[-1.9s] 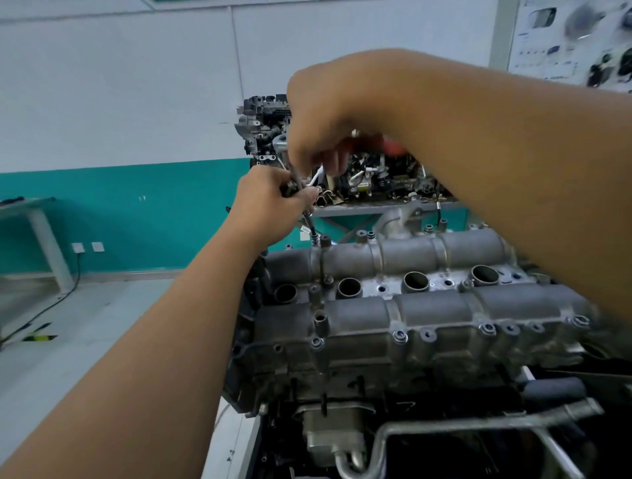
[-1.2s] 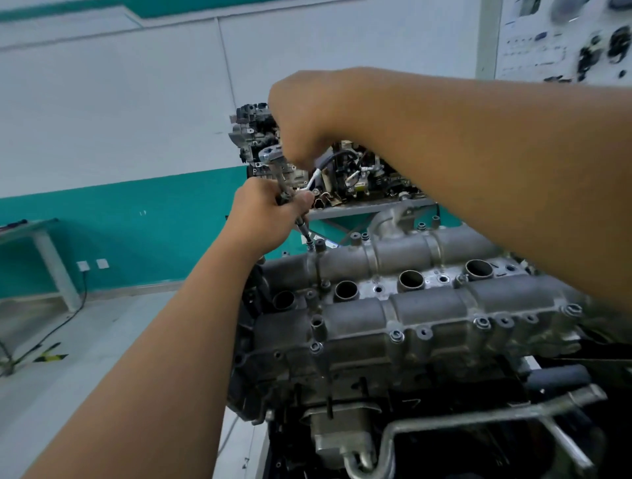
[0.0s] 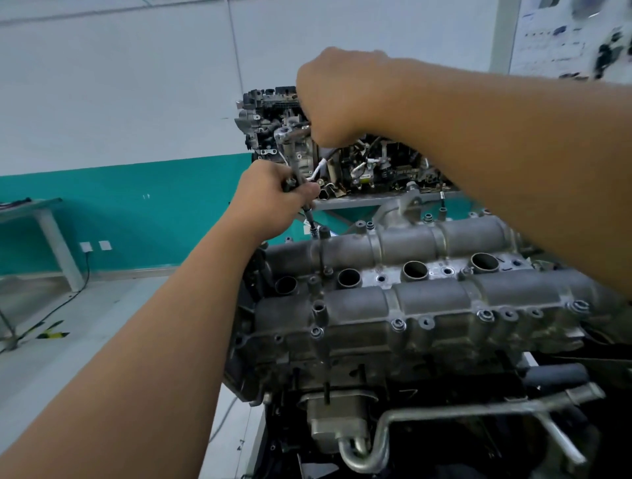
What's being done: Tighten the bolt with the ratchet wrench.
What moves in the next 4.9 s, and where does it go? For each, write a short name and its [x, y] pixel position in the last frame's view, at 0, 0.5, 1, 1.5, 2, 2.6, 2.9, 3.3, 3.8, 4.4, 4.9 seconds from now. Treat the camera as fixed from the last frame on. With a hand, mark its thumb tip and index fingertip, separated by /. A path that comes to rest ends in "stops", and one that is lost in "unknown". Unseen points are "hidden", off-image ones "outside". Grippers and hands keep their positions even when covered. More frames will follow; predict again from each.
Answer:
ratchet wrench with red handle and extension bar: [290, 134] [339, 100] [363, 90] [346, 118] [324, 129] [316, 128] [300, 129] [294, 134] [281, 139] [287, 138] [282, 129]
small dark bolt: [315, 233] hidden hidden hidden hidden hidden [314, 229] [314, 230] [315, 229] [315, 231] [304, 220]
left hand: [314, 183]/[310, 198] [315, 228]/[302, 225] [310, 226]/[320, 221] [318, 227]/[309, 221] [322, 225]/[308, 220] [326, 215]/[315, 202] [321, 205]/[312, 202] [317, 179]/[306, 192] [306, 181]/[306, 189] [303, 181]/[305, 185] [301, 166]/[305, 171]
right hand: [320, 136]/[330, 133] [351, 122]/[364, 120] [380, 120]/[380, 122] [361, 140]/[369, 145] [340, 146]/[341, 141] [330, 150]/[345, 146] [311, 146]/[333, 151] [308, 149]/[329, 152] [318, 167]/[326, 157] [323, 139]/[325, 133] [295, 156]/[308, 147]

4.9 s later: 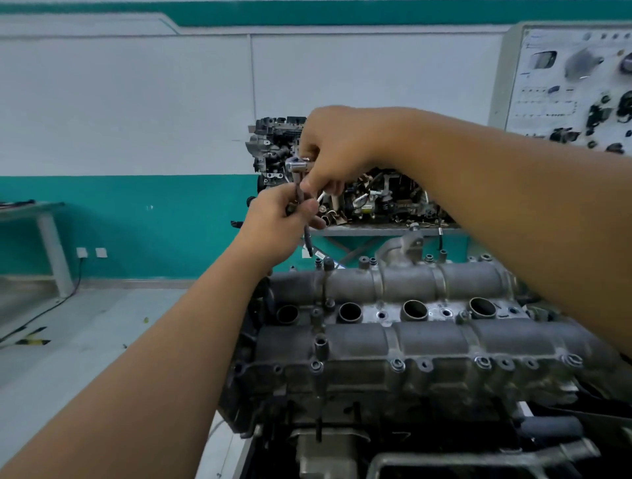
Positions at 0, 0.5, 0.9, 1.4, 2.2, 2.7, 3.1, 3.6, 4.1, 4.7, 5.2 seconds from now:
ratchet wrench with red handle and extension bar: [298, 166] [314, 165] [310, 171] [313, 175] [302, 175] [303, 175] [304, 178] [304, 179] [295, 177] [292, 177] [298, 177]
small dark bolt: [311, 252] [317, 261] [320, 263] [321, 263] [318, 265] [314, 260] stops
left hand: [313, 201]/[316, 206] [315, 236]/[305, 238] [332, 227]/[320, 234] [321, 211]/[316, 224] [322, 212]/[313, 230] [322, 214]/[312, 232] [320, 217]/[317, 228] [319, 219]/[318, 227] [314, 211]/[305, 220] [312, 211]/[306, 211] [312, 213]/[309, 213]
right hand: [308, 192]/[321, 185] [319, 182]/[342, 179] [319, 191]/[336, 191] [325, 194]/[339, 181] [332, 178]/[336, 172] [335, 193]/[341, 192] [334, 170]/[338, 169] [340, 171]/[339, 173] [308, 197]/[328, 205] [310, 213]/[327, 203] [326, 160]/[333, 158]

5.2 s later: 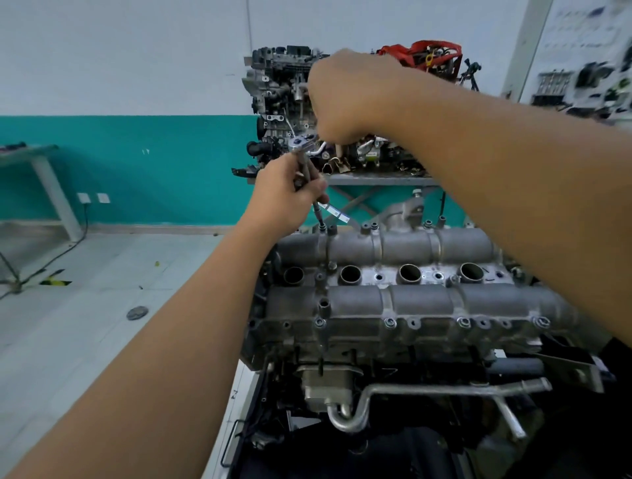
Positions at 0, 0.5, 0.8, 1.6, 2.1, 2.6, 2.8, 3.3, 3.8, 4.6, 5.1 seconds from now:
ratchet wrench with red handle and extension bar: [303, 144] [300, 141] [301, 141] [320, 173] [304, 145] [307, 144] [305, 144] [299, 142] [293, 145] [330, 210] [369, 132]
left hand: [316, 180]/[313, 180] [313, 178]/[315, 178] [314, 176]/[316, 178] [316, 180]/[320, 186] [324, 182]/[322, 195] [319, 186]/[319, 197] [320, 185]/[318, 196] [317, 185]/[310, 198] [312, 186]/[307, 193] [312, 187]/[321, 186] [327, 212]/[314, 206]
right hand: [332, 127]/[339, 127] [332, 164]/[339, 158] [336, 154]/[343, 146] [314, 177]/[326, 163] [326, 161]/[335, 154] [326, 150]/[337, 142] [336, 141]/[339, 136] [332, 155]/[336, 150] [320, 174]/[328, 166] [270, 187]/[291, 157] [352, 135]/[354, 134]

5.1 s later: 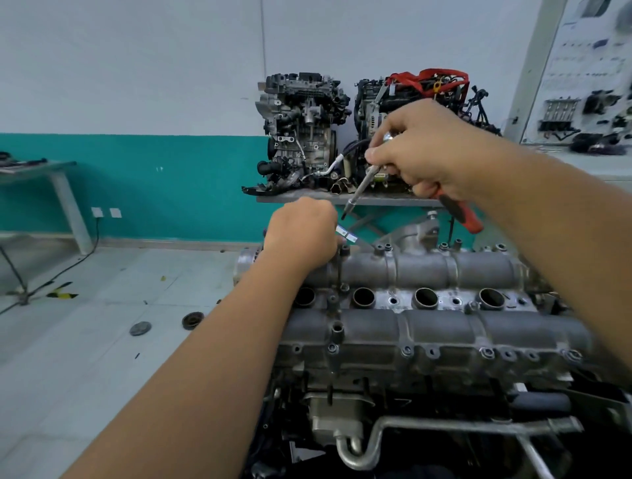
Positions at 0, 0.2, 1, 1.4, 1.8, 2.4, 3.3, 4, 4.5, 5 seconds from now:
ratchet wrench with red handle and extension bar: [385, 153] [395, 151] [573, 166] outside outside outside outside outside [598, 174] [565, 145]
small dark bolt: hidden hidden hidden [518, 223] [514, 244] [509, 241] hidden [506, 244] stops
left hand: [339, 232]/[326, 226] [339, 242]/[324, 236] [351, 207]/[353, 220] [537, 199]/[525, 206] [524, 231]/[513, 228] [512, 214]/[511, 221] [514, 231]/[503, 236] [517, 217]/[527, 204] [518, 234]/[508, 229] [523, 231]/[510, 229]
right hand: [368, 156]/[369, 156] [378, 166]/[378, 164] [539, 149]/[559, 157] outside outside outside outside outside [611, 167]/[588, 178] [567, 129]/[564, 154]

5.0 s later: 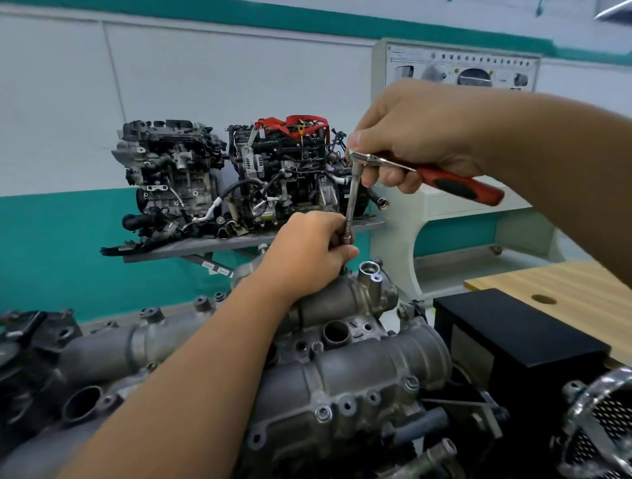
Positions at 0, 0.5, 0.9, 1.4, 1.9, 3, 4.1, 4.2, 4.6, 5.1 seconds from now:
ratchet wrench with red handle and extension bar: [361, 159] [358, 154] [339, 157] [348, 156] [344, 152] [351, 156] [349, 155] [336, 157] [344, 155] [343, 161]
left hand: [355, 249]/[344, 249] [353, 217]/[353, 225] [350, 205]/[352, 202] [349, 202]/[355, 195] [348, 202]/[354, 190] [350, 202]/[362, 197] [350, 202]/[357, 204] [347, 198]/[349, 206] [350, 203]/[358, 204] [349, 209]/[353, 216]
right hand: [353, 142]/[360, 167] [365, 175]/[358, 166] [338, 183]/[378, 179] [360, 178]/[376, 172] [378, 161]/[381, 161] [376, 168]/[385, 165] [357, 174]/[375, 166] [346, 196]/[369, 188] [367, 175]/[374, 167] [360, 197]/[377, 192]

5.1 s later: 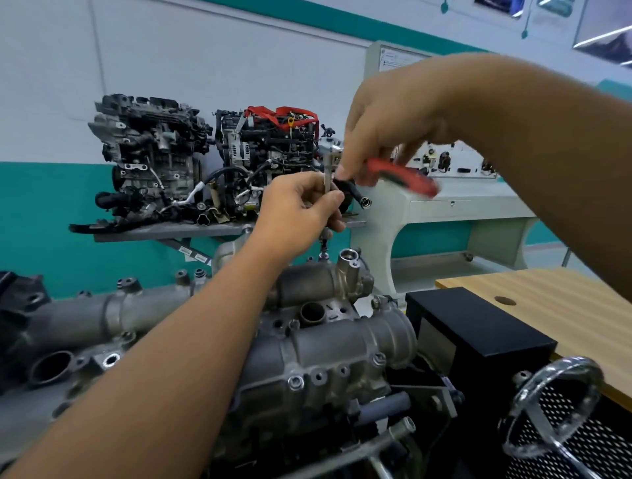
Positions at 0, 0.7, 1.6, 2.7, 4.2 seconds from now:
ratchet wrench with red handle and extension bar: [331, 149] [333, 146] [339, 146] [335, 148] [355, 194]
left hand: [334, 197]/[337, 204] [333, 197]/[339, 201] [340, 196]/[341, 172] [334, 183]/[342, 175] [338, 198]/[338, 200]
right hand: [344, 184]/[360, 180] [343, 169]/[353, 164] [359, 174]/[358, 171] [353, 160]/[364, 157] [319, 158]/[327, 166]

